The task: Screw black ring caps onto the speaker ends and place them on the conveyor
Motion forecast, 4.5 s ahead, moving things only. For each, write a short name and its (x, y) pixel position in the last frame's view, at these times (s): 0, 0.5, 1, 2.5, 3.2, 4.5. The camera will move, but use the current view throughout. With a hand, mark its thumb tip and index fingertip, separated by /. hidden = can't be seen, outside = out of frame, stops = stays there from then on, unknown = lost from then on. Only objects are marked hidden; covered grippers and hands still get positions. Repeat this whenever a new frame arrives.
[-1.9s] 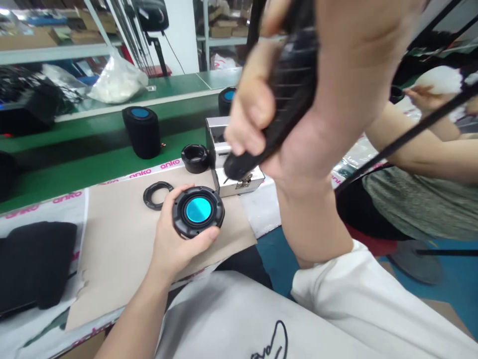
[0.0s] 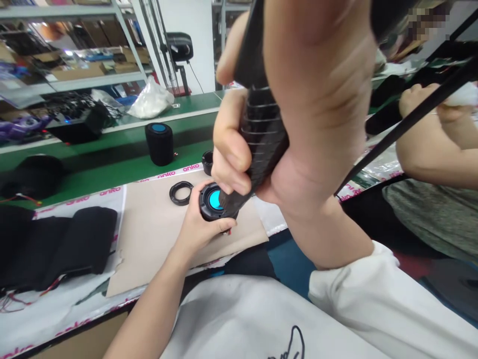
black electric screwdriver: (265, 110) (301, 105) (351, 98) (314, 98) (300, 108) (169, 78)
black cylindrical speaker with blue end: (214, 202) (218, 215) (217, 205) stops
left hand: (237, 219)/(211, 183) (235, 214)/(214, 196) (233, 215)/(207, 182) stops

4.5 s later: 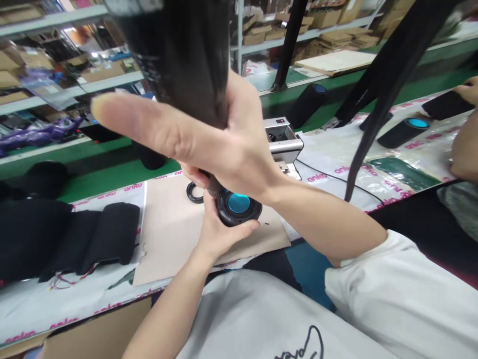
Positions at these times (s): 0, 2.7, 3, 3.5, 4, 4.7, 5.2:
black electric screwdriver: (190, 70) hidden hidden (199, 185) (190, 188) (259, 209) (242, 219)
black cylindrical speaker with blue end: (238, 205) (177, 144) stops
black cylindrical speaker with blue end: (152, 158) (152, 158) (108, 141) (131, 235) (182, 233) (177, 230) (188, 228)
left hand: (260, 223)/(223, 182) (148, 148)/(94, 136) (134, 138)/(93, 132) (178, 235)/(128, 205) (203, 251)/(165, 213) (202, 240)/(160, 207) (206, 241)/(169, 210)

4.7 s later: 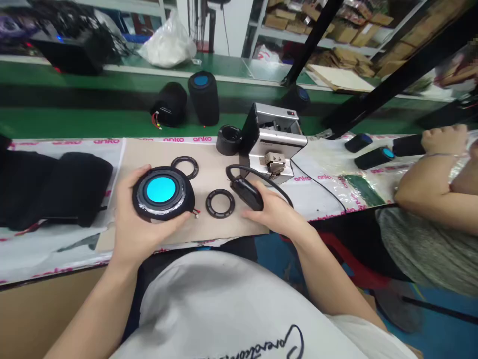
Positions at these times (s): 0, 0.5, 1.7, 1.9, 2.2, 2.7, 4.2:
black electric screwdriver: (248, 193) (230, 200) (242, 180) (210, 165) (183, 177) (201, 169) (195, 165)
black cylindrical speaker with blue end: (163, 195) (172, 197) (175, 194) (175, 195) (176, 196) stops
black ring cap: (220, 203) (211, 205) (218, 184) (177, 185) (163, 195) (171, 192) (173, 193)
left hand: (189, 212)/(148, 164) (193, 213)/(157, 171) (191, 216)/(161, 167) (193, 220)/(168, 168) (192, 218)/(170, 170) (195, 220)/(171, 166) (195, 220)/(167, 166)
right hand: (243, 211)/(241, 182) (227, 214)/(219, 185) (216, 199)/(223, 167) (188, 210)/(183, 150) (179, 215)/(156, 172) (183, 211)/(172, 158) (190, 209)/(173, 161)

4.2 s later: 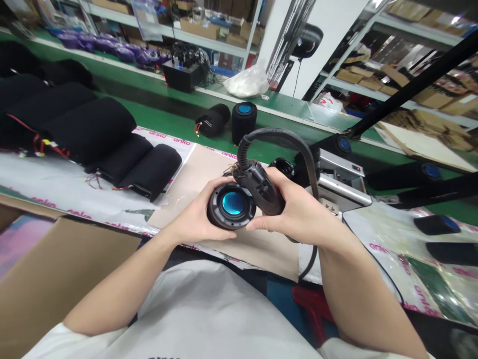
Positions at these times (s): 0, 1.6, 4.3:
black electric screwdriver: (261, 189) outside outside
black cylindrical speaker with blue end: (231, 205) (288, 215) (294, 213)
black ring cap: (232, 204) (289, 213) (295, 211)
left hand: (238, 235)/(234, 180) (301, 236)/(291, 193) (308, 241)/(294, 191)
right hand: (244, 225)/(243, 179) outside/(433, 187) unknown

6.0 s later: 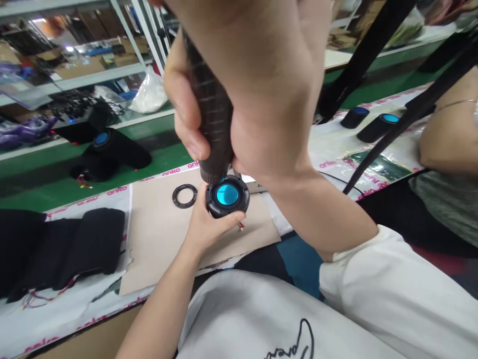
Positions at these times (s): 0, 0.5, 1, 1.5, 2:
black electric screwdriver: hidden hidden (297, 90) (319, 93) (316, 98)
left hand: (247, 212)/(220, 179) (246, 212)/(220, 180) (246, 212)/(212, 173) stops

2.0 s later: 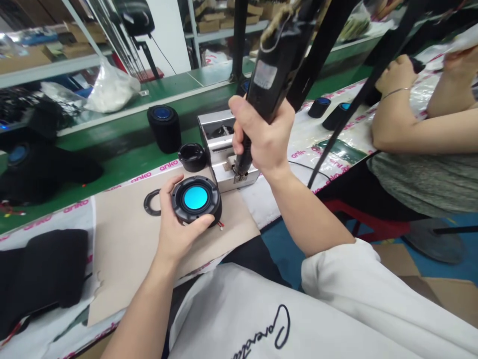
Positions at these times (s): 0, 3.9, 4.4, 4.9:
black electric screwdriver: (265, 90) hidden (252, 201) (145, 203)
black cylindrical speaker with blue end: (196, 200) (99, 154) stops
black cylindrical speaker with blue end: (52, 165) (52, 165) outside outside
left hand: (214, 216)/(182, 177) outside unknown

